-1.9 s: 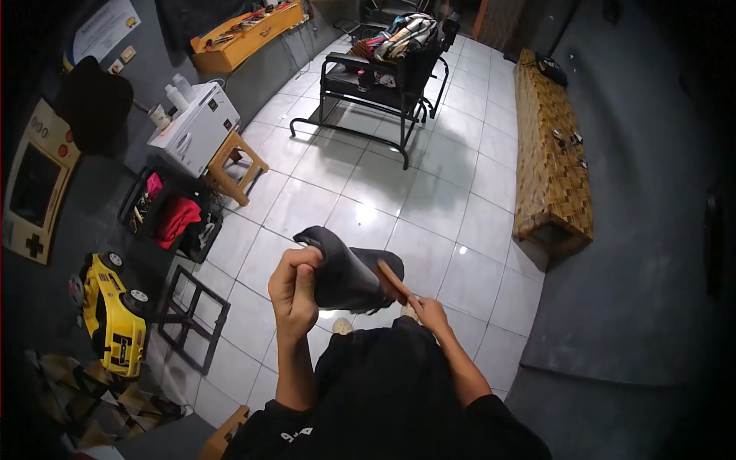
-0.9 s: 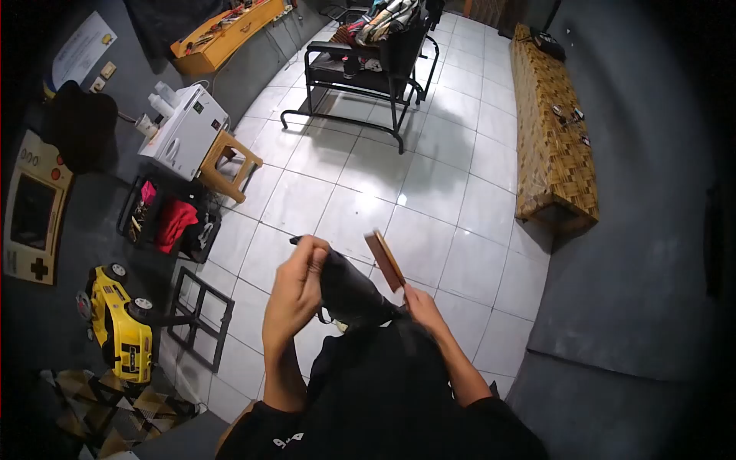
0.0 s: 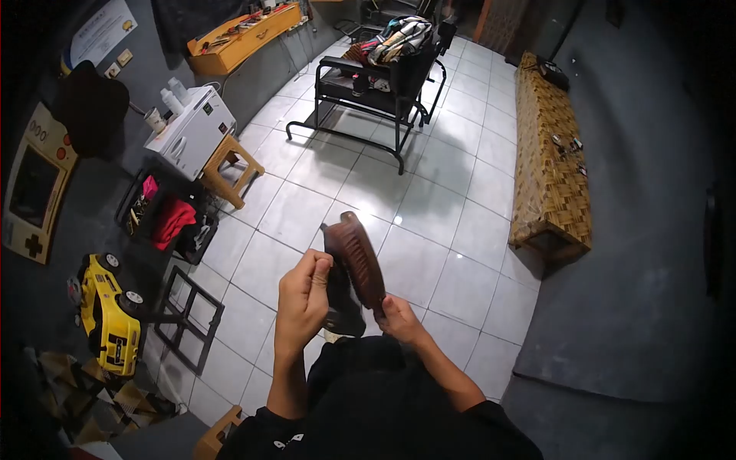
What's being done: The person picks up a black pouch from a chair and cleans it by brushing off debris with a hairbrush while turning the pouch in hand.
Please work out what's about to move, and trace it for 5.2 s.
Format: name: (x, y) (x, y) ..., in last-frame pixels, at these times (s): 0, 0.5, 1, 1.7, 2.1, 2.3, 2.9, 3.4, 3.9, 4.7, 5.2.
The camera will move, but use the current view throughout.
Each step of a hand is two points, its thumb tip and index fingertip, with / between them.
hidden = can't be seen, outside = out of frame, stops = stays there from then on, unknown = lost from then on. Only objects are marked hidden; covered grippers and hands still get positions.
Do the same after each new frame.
black and grey fabric pouch: (342, 299) (318, 295) (310, 323) (314, 335) (318, 330) (314, 334) (322, 310) (299, 321) (301, 314) (286, 335) (250, 335)
brown wooden brush: (361, 262) (379, 275) (389, 318) (385, 307) (361, 263) (371, 312) (354, 277) (376, 316) (358, 294) (374, 331) (317, 295)
left hand: (325, 259)/(328, 269) (267, 269)/(287, 273) (259, 304)/(286, 308) (267, 321)/(292, 329) (283, 316)/(303, 323) (273, 324)/(293, 327) (294, 289)/(305, 298) (249, 277)/(270, 284) (254, 282)/(272, 281) (264, 301)/(274, 300) (239, 311)/(248, 308)
right hand: (388, 296)/(371, 316) (397, 300)/(398, 314) (392, 319)/(407, 323) (384, 310)/(397, 319) (389, 281)/(388, 306) (367, 302)/(375, 321) (385, 304)/(377, 328) (390, 324)/(399, 328) (378, 306)/(388, 313) (382, 337)/(395, 342) (335, 326)/(332, 344)

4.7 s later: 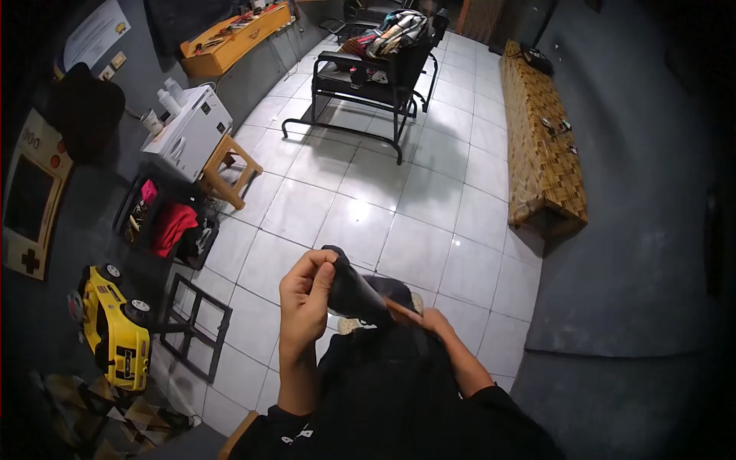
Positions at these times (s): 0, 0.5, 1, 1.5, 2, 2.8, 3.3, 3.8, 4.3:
black and grey fabric pouch: (357, 294) (315, 301) (315, 318) (383, 291) (430, 282) (429, 264) (423, 267) (401, 259) (402, 261)
brown wooden brush: (400, 310) (357, 268) (367, 282) (425, 234) (443, 215) (421, 302) (400, 269) (406, 238) (409, 307)
left hand: (331, 261)/(341, 259) (303, 275)/(311, 272) (312, 292)/(319, 288) (376, 288)/(377, 282) (430, 274)/(432, 264) (410, 228)/(416, 228) (385, 230)/(390, 227) (377, 240)/(370, 216) (394, 249)/(373, 218)
right hand: (409, 314)/(421, 320) (380, 296)/(376, 317) (375, 310)/(384, 314) (391, 292)/(391, 285) (435, 269)/(439, 260) (433, 305)/(439, 313) (421, 284)/(423, 291) (432, 277)/(423, 295) (423, 309)/(429, 316)

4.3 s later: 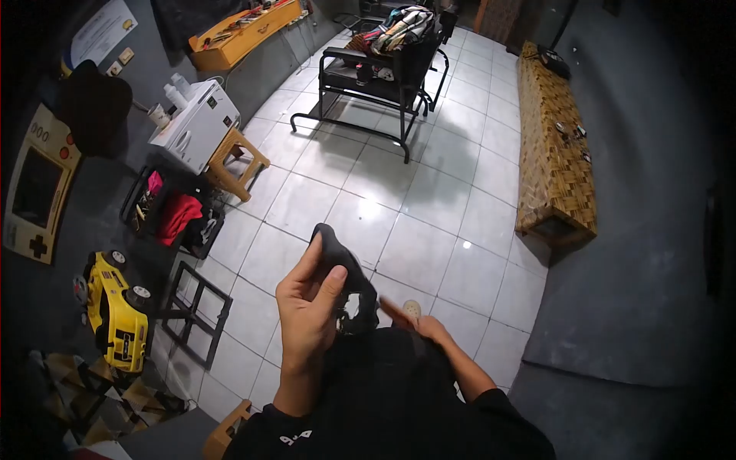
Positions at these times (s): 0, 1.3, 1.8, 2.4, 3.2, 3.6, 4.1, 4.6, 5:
black and grey fabric pouch: (351, 278) (350, 254) (357, 263) (376, 283) (376, 271) (395, 261) (363, 261) (343, 242) (346, 234)
brown wooden brush: (396, 313) (371, 250) (395, 255) (409, 313) (412, 311) (369, 260) (400, 297) (389, 274) (390, 242)
left hand: (340, 267)/(325, 232) (344, 262)/(328, 221) (353, 275)/(334, 231) (367, 291)/(359, 245) (366, 275)/(349, 232) (360, 277)/(345, 230) (358, 269)/(321, 218) (325, 247)/(267, 204) (343, 241)/(281, 208)
right hand: (409, 317)/(416, 324) (401, 287)/(395, 297) (418, 284)/(412, 301) (419, 315)/(426, 326) (421, 313)/(428, 320) (411, 300)/(406, 307) (414, 304)/(419, 313) (405, 294)/(409, 297) (407, 287)/(399, 298)

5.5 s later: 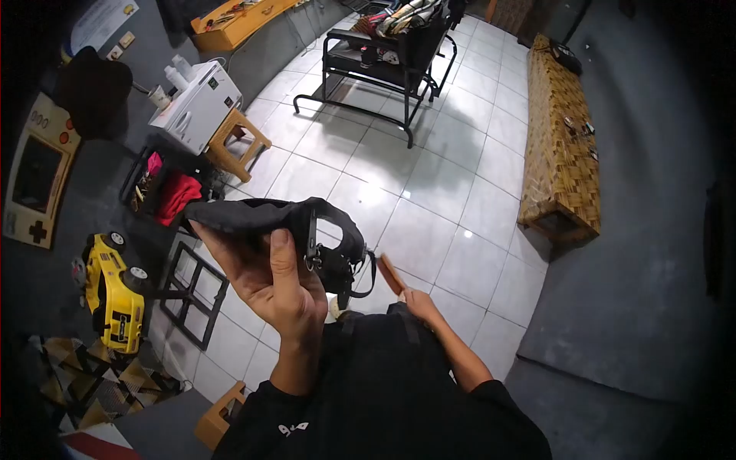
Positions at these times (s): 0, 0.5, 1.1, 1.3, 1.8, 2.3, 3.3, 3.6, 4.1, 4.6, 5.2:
black and grey fabric pouch: (297, 225) (298, 229) (325, 250) (327, 249) (356, 253) (359, 254) (363, 241) (348, 248) (375, 245) (373, 251) (374, 265)
brown wooden brush: (391, 275) (370, 255) (360, 225) (395, 265) (386, 233) (404, 276) (400, 217) (391, 262) (405, 220) (410, 297) (397, 267)
left hand: (279, 233)/(202, 213) (279, 241)/(205, 209) (321, 269)/(286, 208) (310, 269)/(278, 203) (360, 262)/(341, 201) (351, 266)/(334, 204) (372, 273)/(352, 202) (348, 280)/(328, 203) (375, 279)/(366, 204) (366, 276)/(361, 206) (355, 288)/(363, 216)
right hand: (403, 288)/(406, 294) (392, 285)/(391, 287) (395, 273)/(391, 288) (410, 287)/(413, 291) (420, 287)/(405, 300) (417, 293)/(418, 303) (428, 264)/(413, 292) (406, 281)/(410, 292) (432, 263)/(411, 287) (423, 303)/(433, 315) (417, 288)/(420, 296)

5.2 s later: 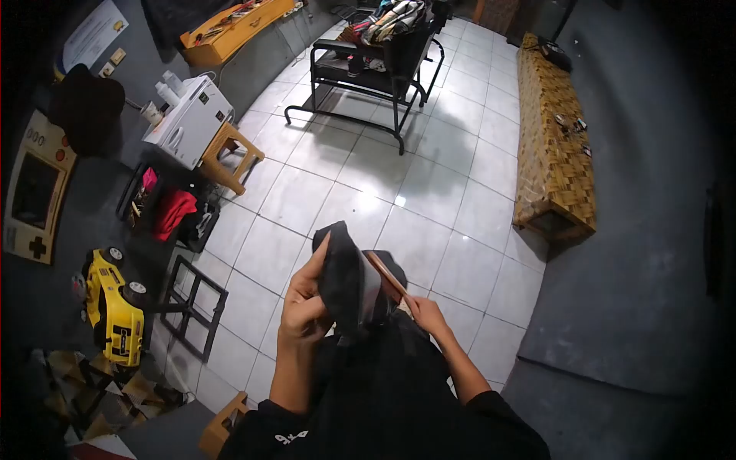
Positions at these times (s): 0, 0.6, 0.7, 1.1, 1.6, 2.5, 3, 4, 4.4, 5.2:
black and grey fabric pouch: (350, 281) (373, 304) (362, 293) (369, 297) (355, 295) (375, 310) (382, 290) (373, 270) (367, 263) (376, 277)
brown wooden brush: (386, 276) (390, 249) (376, 266) (385, 277) (401, 297) (402, 229) (437, 242) (409, 310) (391, 249) (387, 238)
left hand: (331, 303)/(338, 233) (346, 323)/(376, 263) (329, 324)/(358, 262) (348, 313)/(369, 263) (317, 340)/(345, 268) (346, 310)/(378, 293) (377, 287)/(367, 298) (366, 236)/(372, 237) (352, 231)/(351, 234) (361, 264)/(384, 242)
right hand: (407, 297)/(410, 305) (424, 283)/(412, 304) (406, 286)/(408, 303) (406, 303)/(404, 316) (415, 307)/(428, 316) (401, 286)/(398, 284) (404, 294)/(406, 290) (422, 313)/(424, 321) (412, 288)/(395, 297) (410, 287)/(398, 284)

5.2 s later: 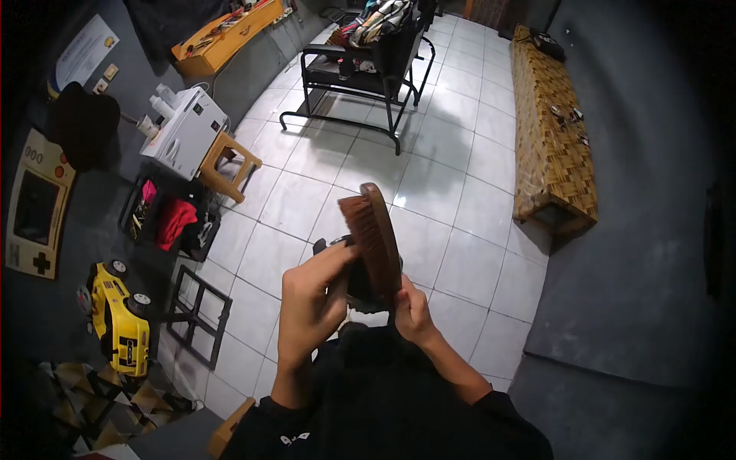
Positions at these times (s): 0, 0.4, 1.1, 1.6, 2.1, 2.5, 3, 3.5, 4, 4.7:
black and grey fabric pouch: (359, 282) (345, 268) (320, 265) (328, 261) (311, 269) (305, 266) (324, 263) (314, 262) (339, 275) (352, 272)
brown wooden brush: (375, 242) (415, 294) (403, 304) (365, 279) (398, 286) (387, 321) (392, 278) (399, 295) (386, 272) (388, 266)
left hand: (344, 270)/(364, 247) (311, 252)/(328, 234) (269, 256)/(268, 282) (272, 275)/(270, 304) (242, 291)/(243, 303) (233, 285)/(231, 294) (284, 264)/(284, 290) (259, 255)/(263, 267) (307, 251)/(318, 230) (332, 263)/(343, 252)
right hand: (399, 289)/(389, 286) (425, 299)/(433, 306) (418, 315)/(424, 320) (397, 297)/(402, 305) (420, 307)/(425, 316) (405, 325)/(416, 330) (416, 306)/(415, 314) (418, 313)/(423, 316) (403, 298)/(406, 303) (401, 288)/(402, 293)

